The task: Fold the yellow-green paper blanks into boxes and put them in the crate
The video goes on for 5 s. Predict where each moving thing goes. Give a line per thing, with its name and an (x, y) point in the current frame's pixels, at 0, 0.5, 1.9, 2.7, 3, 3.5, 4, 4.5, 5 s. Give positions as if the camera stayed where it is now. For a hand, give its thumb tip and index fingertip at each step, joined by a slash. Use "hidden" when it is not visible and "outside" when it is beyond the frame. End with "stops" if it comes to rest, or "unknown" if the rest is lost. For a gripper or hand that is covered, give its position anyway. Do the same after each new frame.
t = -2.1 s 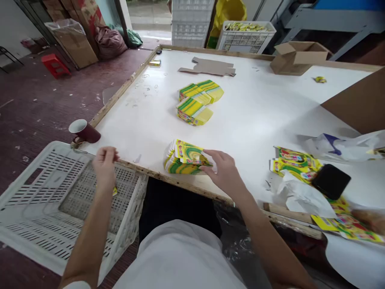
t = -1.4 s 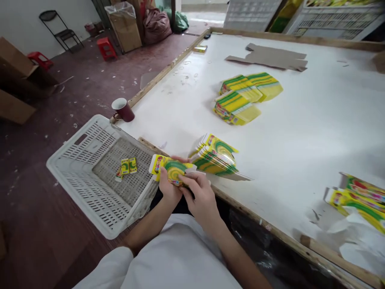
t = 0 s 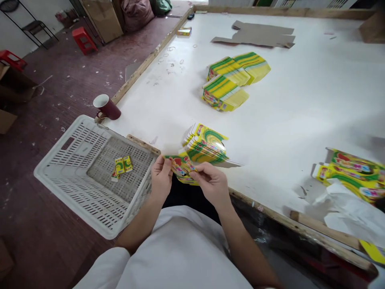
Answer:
yellow-green paper box: (181, 168) (185, 177) (174, 173) hidden hidden (133, 153) stops
yellow-green paper box: hidden hidden hidden hidden (187, 145) (193, 147) (197, 143) (168, 156) (180, 154)
stack of yellow-green paper blanks: (205, 146) (205, 146) (205, 146) (200, 146) (191, 149) (196, 151) (192, 147) stops
left hand: (172, 159)/(174, 158) (191, 195)/(189, 165) (153, 158)/(159, 158) unknown
right hand: (190, 172)/(189, 175) (196, 186)/(191, 175) (183, 189)/(177, 172) (201, 159)/(209, 129) (197, 156)/(189, 136) (203, 159)/(202, 146) (208, 158)/(216, 144) (182, 178)/(184, 165) (194, 169)/(192, 161)

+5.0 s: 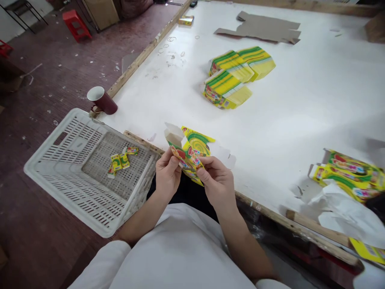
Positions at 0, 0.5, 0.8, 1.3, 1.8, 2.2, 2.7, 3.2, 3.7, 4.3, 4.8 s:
yellow-green paper box: (183, 156) (181, 160) (178, 180) (191, 178) (185, 175) (184, 179) (112, 153) (117, 153) (122, 153) stops
yellow-green paper box: (197, 141) (197, 141) (197, 141) (197, 141) (197, 141) (197, 141) (194, 142) (169, 168) (178, 164) (188, 181) (182, 185)
left hand: (178, 156)/(178, 149) (173, 157)/(170, 154) (136, 213)/(161, 149) (190, 189)/(195, 164) (187, 179)/(181, 158) (186, 187)/(187, 167) (129, 163)/(100, 139) (167, 170)/(178, 156) (172, 161)/(172, 157) (190, 191)/(191, 163) (190, 183)/(186, 162)
right hand: (195, 170)/(193, 161) (195, 169)/(192, 170) (209, 181)/(192, 180) (195, 177)/(181, 154) (196, 177)/(187, 161) (193, 191)/(183, 180) (203, 158)/(209, 140) (183, 189)/(187, 173) (189, 175)/(187, 174) (202, 183)/(213, 149) (188, 186)/(176, 168)

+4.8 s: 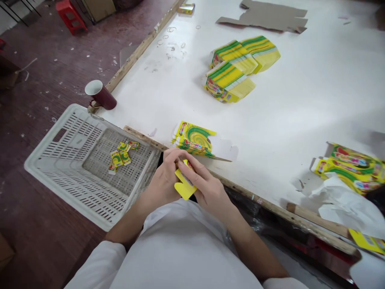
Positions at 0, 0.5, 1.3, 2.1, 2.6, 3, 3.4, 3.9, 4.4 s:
yellow-green paper box: (185, 179) (184, 170) (125, 141) stops
yellow-green paper box: (196, 136) (196, 136) (207, 132) (176, 164) (193, 179) (187, 174) (184, 169) (143, 156) (113, 142)
left hand: (192, 177)/(188, 155) (183, 177)/(184, 157) (177, 171)/(172, 154) (163, 158)/(174, 159) (192, 187)/(196, 160) (193, 184)/(193, 166) (180, 177)/(180, 160) (151, 169)/(139, 147) (192, 183)/(180, 154)
right hand: (191, 180)/(179, 162) (191, 183)/(180, 170) (212, 149)/(216, 134) (196, 176)/(194, 177) (197, 174)/(205, 145) (182, 190)/(187, 152) (194, 181)/(184, 168) (191, 167)/(206, 137) (204, 159)/(208, 146)

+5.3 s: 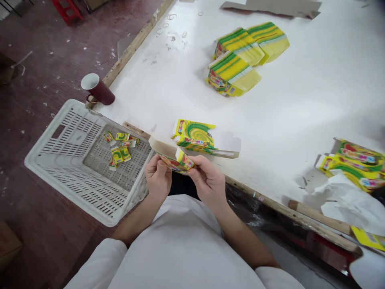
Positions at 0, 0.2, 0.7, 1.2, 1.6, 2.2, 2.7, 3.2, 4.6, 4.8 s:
yellow-green paper box: (173, 156) (172, 158) (178, 181) (190, 183) (194, 183) (187, 188) (188, 179) (189, 173) (187, 166) (180, 168)
left hand: (163, 159)/(170, 156) (163, 158)/(169, 159) (172, 215)/(176, 153) (188, 182)/(193, 174) (195, 184)/(197, 176) (177, 190)/(186, 171) (183, 188)/(188, 167) (189, 182)/(193, 158) (185, 175)/(188, 155) (181, 177)/(181, 157)
right hand: (187, 170)/(179, 161) (184, 170)/(178, 172) (202, 182)/(189, 179) (186, 183)/(180, 182) (199, 187)/(198, 179) (201, 188)/(188, 186) (208, 168)/(196, 151) (188, 170)/(174, 146) (194, 174)/(186, 166) (188, 175)/(180, 165)

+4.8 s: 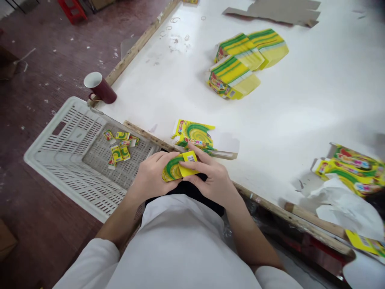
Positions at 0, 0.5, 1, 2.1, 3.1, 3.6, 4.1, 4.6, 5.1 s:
yellow-green paper box: (180, 166) (178, 168) (179, 164) (180, 161) (100, 145) (82, 155) stops
yellow-green paper box: (195, 133) (195, 133) (195, 133) (195, 133) (195, 133) (198, 133) (176, 154) (166, 152) (179, 146)
left hand: (180, 176)/(180, 156) (174, 177)/(178, 157) (177, 174)/(180, 153) (173, 157)/(165, 147) (96, 144)/(81, 138) (186, 141)/(181, 119) (168, 155)/(172, 129) (130, 158)/(166, 139) (171, 144)/(172, 143)
right hand: (187, 173)/(179, 164) (183, 177)/(177, 166) (182, 174)/(178, 162) (190, 172)/(190, 163) (201, 154)/(207, 131) (209, 145)/(207, 135) (195, 162)/(201, 152) (181, 169)/(181, 157) (186, 160)/(184, 162)

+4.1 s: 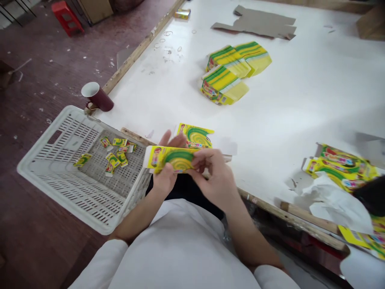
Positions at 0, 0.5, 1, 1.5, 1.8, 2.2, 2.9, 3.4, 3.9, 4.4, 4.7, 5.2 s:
yellow-green paper box: (173, 159) (163, 159) (175, 151) (186, 179) (193, 184) (183, 175) (183, 169) (114, 150) (117, 146) stops
yellow-green paper box: (196, 135) (196, 135) (196, 135) (196, 135) (196, 135) (196, 135) (196, 135) (193, 138) (158, 161) (175, 163) (173, 178) (188, 176)
left hand: (166, 161)/(169, 135) (129, 165)/(163, 145) (168, 150)/(169, 149) (191, 200)/(190, 160) (197, 187)/(197, 162) (192, 184)/(191, 164) (185, 178)/(184, 157) (128, 153)/(112, 139) (155, 157)/(170, 148) (163, 160)/(171, 159) (154, 185)/(165, 141) (184, 183)/(190, 160)
right hand: (192, 166)/(197, 156) (178, 173)/(178, 162) (183, 164)/(181, 166) (198, 184)/(185, 181) (193, 173)/(186, 152) (177, 190)/(183, 153) (192, 176)/(183, 169) (205, 150)/(207, 134) (171, 190)/(176, 168) (185, 173)/(184, 170) (199, 175)/(188, 176) (190, 170)/(183, 149)

